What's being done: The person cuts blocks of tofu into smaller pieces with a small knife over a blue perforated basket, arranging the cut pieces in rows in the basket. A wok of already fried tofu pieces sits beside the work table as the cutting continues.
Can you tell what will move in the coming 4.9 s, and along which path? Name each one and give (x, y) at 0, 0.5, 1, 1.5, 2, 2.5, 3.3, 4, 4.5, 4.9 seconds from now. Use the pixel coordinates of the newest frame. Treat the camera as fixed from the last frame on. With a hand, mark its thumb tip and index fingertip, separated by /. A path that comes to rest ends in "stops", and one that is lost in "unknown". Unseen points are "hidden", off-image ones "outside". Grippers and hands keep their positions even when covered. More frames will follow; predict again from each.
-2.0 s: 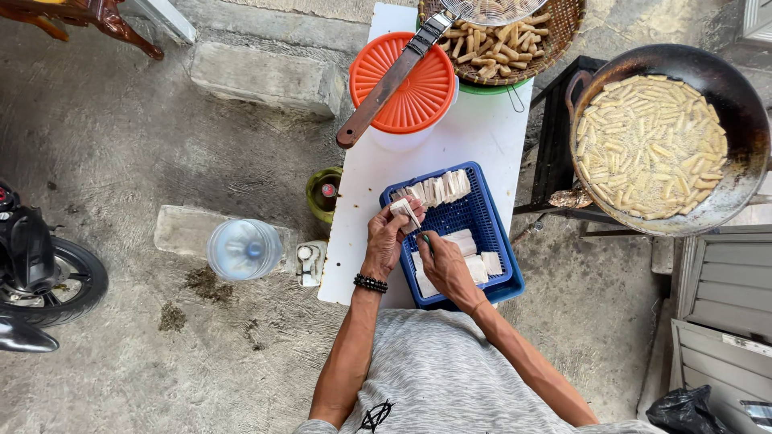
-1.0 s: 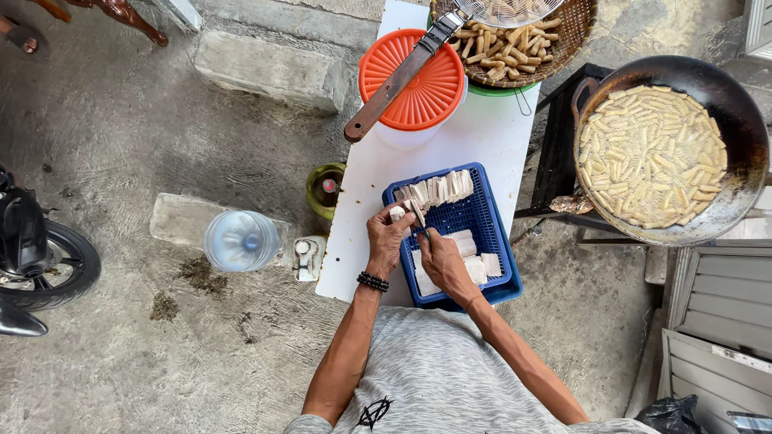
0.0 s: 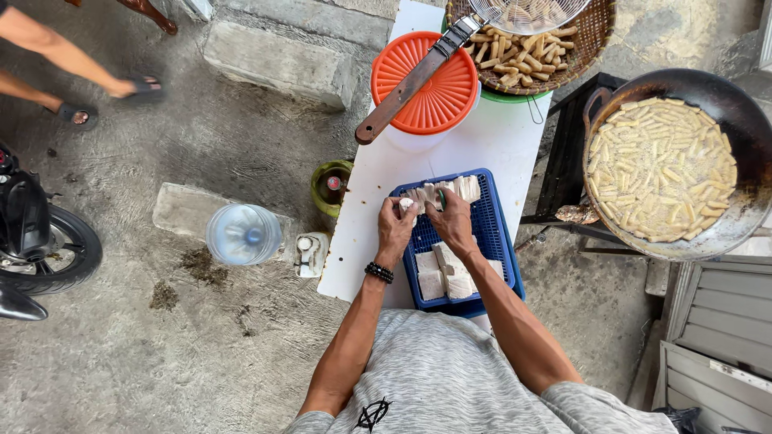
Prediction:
small green-handled knife: (439, 195) (423, 226) (422, 224) (426, 220) (454, 214) (454, 190) (418, 224) (418, 204) (541, 243) (509, 259)
left hand: (417, 201)/(409, 198) (412, 211)/(415, 195) (412, 214)/(426, 200) (419, 211)/(418, 198) (427, 211)/(430, 199) (427, 207)/(417, 195) (413, 214)/(415, 203) (381, 205)/(380, 198) (453, 247)/(451, 239) (451, 251)/(450, 241)
right hand: (426, 200)/(437, 188) (424, 237)/(423, 238) (421, 235)/(419, 244) (427, 234)/(432, 244) (436, 220)/(443, 219) (437, 203)/(452, 190) (419, 238)/(417, 248) (405, 209)/(420, 198) (520, 245)/(520, 243) (493, 262)/(495, 260)

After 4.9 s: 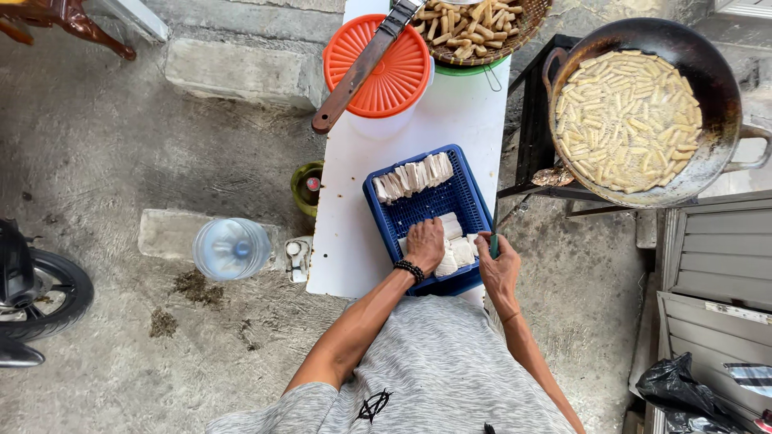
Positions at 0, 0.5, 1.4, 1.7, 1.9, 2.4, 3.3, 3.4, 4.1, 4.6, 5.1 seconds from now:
small green-handled knife: (495, 231) (491, 224) (415, 215) (415, 217) (417, 211) (416, 219) (403, 178) (410, 188) (399, 209) (400, 207) (421, 199)
white tofu block: hidden (427, 217) (397, 204) (396, 209) (389, 209) (390, 212) (370, 205) (371, 206) (383, 203) (377, 204) (389, 205)
left hand: (437, 233)/(436, 222) (430, 219)/(421, 209) (404, 205)/(408, 188) (403, 207)/(408, 192) (403, 205)/(400, 192) (404, 209)/(401, 196) (374, 197)/(373, 191) (374, 199)/(375, 188) (386, 200)/(390, 185) (388, 199)/(384, 186) (400, 205)/(397, 192)
right hand: (480, 236)/(482, 235) (475, 232)/(477, 229) (418, 230)/(422, 232) (416, 228)/(415, 235) (419, 228)/(413, 236) (417, 231)/(417, 238) (393, 194)/(403, 181) (400, 199)/(407, 196) (399, 222)/(405, 226) (403, 220)/(409, 228) (409, 207)/(413, 206)

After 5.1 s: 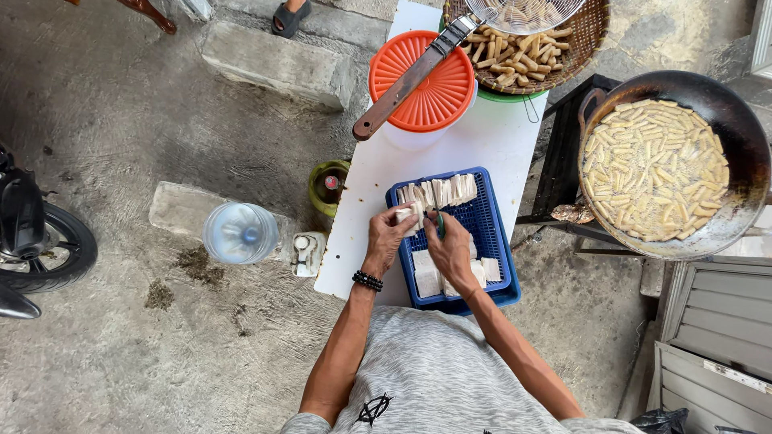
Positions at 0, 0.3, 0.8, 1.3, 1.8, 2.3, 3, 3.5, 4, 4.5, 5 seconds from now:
small green-handled knife: (438, 215) (440, 197) (419, 221) (418, 223) (423, 222) (434, 223) (439, 199) (418, 218) (417, 222) (419, 221) (451, 190)
white tofu block: (405, 216) (401, 216) (399, 210) (406, 212) (389, 213) (396, 212) (397, 207) (409, 204) (397, 212) (397, 213) (421, 204)
left hand: (416, 217)/(414, 204) (412, 212)/(404, 205) (400, 208)/(405, 195) (409, 211)/(416, 198) (408, 208)/(405, 197) (410, 213)/(411, 204) (398, 202)/(403, 192) (411, 208)/(416, 194) (408, 211)/(413, 202) (411, 214)/(411, 199) (426, 207)/(426, 192)
right hand: (425, 221)/(428, 220) (419, 208)/(427, 205) (421, 230)/(420, 229) (417, 237)/(422, 242) (423, 234)/(421, 243) (427, 228)/(427, 235) (428, 203)/(436, 196) (419, 236)/(423, 240) (420, 234)/(409, 245) (420, 236)/(419, 245) (432, 201)/(438, 199)

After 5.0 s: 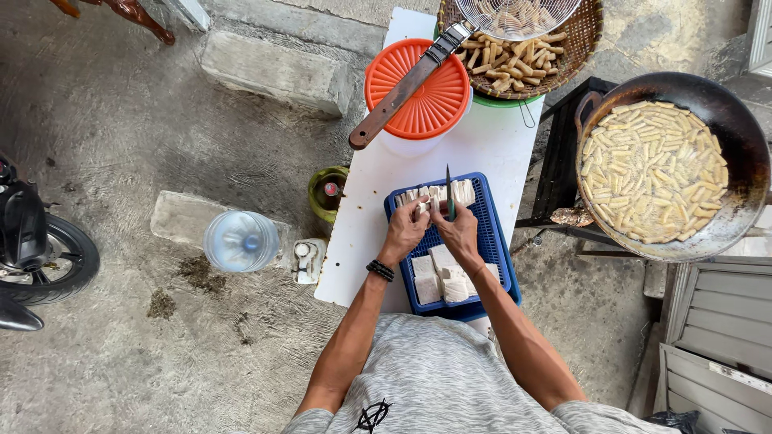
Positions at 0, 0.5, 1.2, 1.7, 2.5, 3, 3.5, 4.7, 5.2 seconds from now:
small green-handled knife: (450, 195) (433, 224) (449, 230) (455, 191) (519, 258) (521, 252) (494, 245) (440, 236) (440, 235)
white tofu block: (464, 251) (464, 251) (464, 251) (464, 251) (461, 257) (461, 243) (441, 234) (426, 230) (414, 224)
left hand: (425, 212)/(425, 197) (416, 212)/(413, 199) (424, 214)/(428, 204) (439, 206)/(435, 201) (465, 253)/(466, 242) (462, 241)/(458, 233) (444, 229)/(442, 217) (434, 227)/(441, 213) (430, 223)/(427, 210)
right hand: (431, 207)/(438, 205) (429, 230)/(429, 231) (433, 236)/(439, 238) (441, 194)/(454, 186) (503, 259)/(506, 256) (504, 254)/(506, 249) (481, 251)/(481, 243) (440, 249)/(434, 256) (439, 248)/(438, 254)

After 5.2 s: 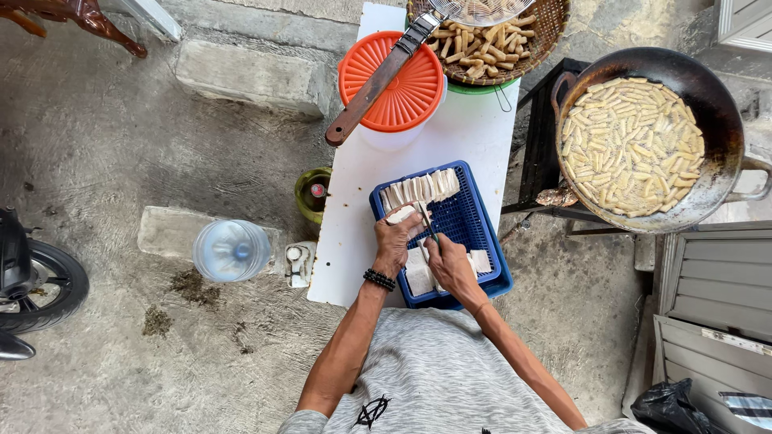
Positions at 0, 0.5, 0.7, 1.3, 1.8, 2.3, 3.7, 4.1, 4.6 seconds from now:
small green-handled knife: (429, 227) (450, 216) (453, 196) (455, 195) (420, 219) (425, 214) (440, 177) (421, 215) (416, 217)
white tofu block: (402, 217) (409, 216) (418, 208) (400, 209) (400, 207) (396, 208) (403, 198) (393, 206) (400, 208)
left hand: (419, 215)/(414, 203) (424, 217)/(421, 202) (432, 211)/(430, 193) (407, 203)/(407, 192) (408, 206)/(412, 192) (412, 207)/(410, 193) (417, 196)/(407, 188) (398, 204)/(399, 191) (406, 208)/(411, 193)
right hand: (430, 239)/(430, 245) (439, 220)/(438, 224) (437, 207)/(436, 208) (440, 198)/(442, 195) (423, 235)/(425, 237) (424, 228)/(418, 240) (421, 191)/(430, 184) (424, 224)/(422, 222) (417, 232)/(422, 236)

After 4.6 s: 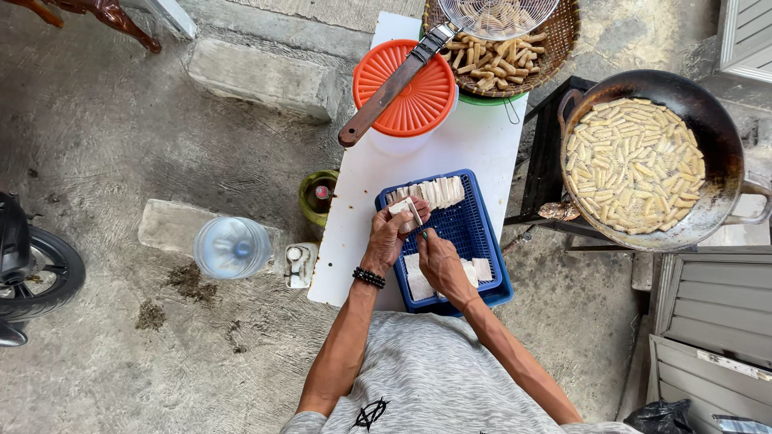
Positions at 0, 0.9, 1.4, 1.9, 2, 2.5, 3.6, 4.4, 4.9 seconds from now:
small green-handled knife: (419, 223) (420, 221) (462, 206) (443, 231) (430, 233) (420, 225) (423, 220) (455, 191) (428, 216)
white tofu block: (404, 212) (396, 215) (405, 208) (398, 210) (397, 209) (403, 213) (390, 215) (422, 206) (398, 200)
left hand: (409, 213)/(415, 198) (413, 213)/(409, 200) (421, 204)/(411, 194) (408, 201)/(403, 199) (403, 205)/(404, 198) (406, 213)/(412, 199) (408, 211)/(406, 201) (434, 208)/(430, 193) (402, 202)/(404, 188)
right hand: (420, 237)/(424, 242) (424, 232)/(424, 245) (449, 209)/(448, 212) (436, 236)/(434, 237) (429, 240)/(426, 240) (420, 239)/(422, 243) (422, 234)/(419, 244) (434, 201)/(441, 199) (427, 220)/(425, 224)

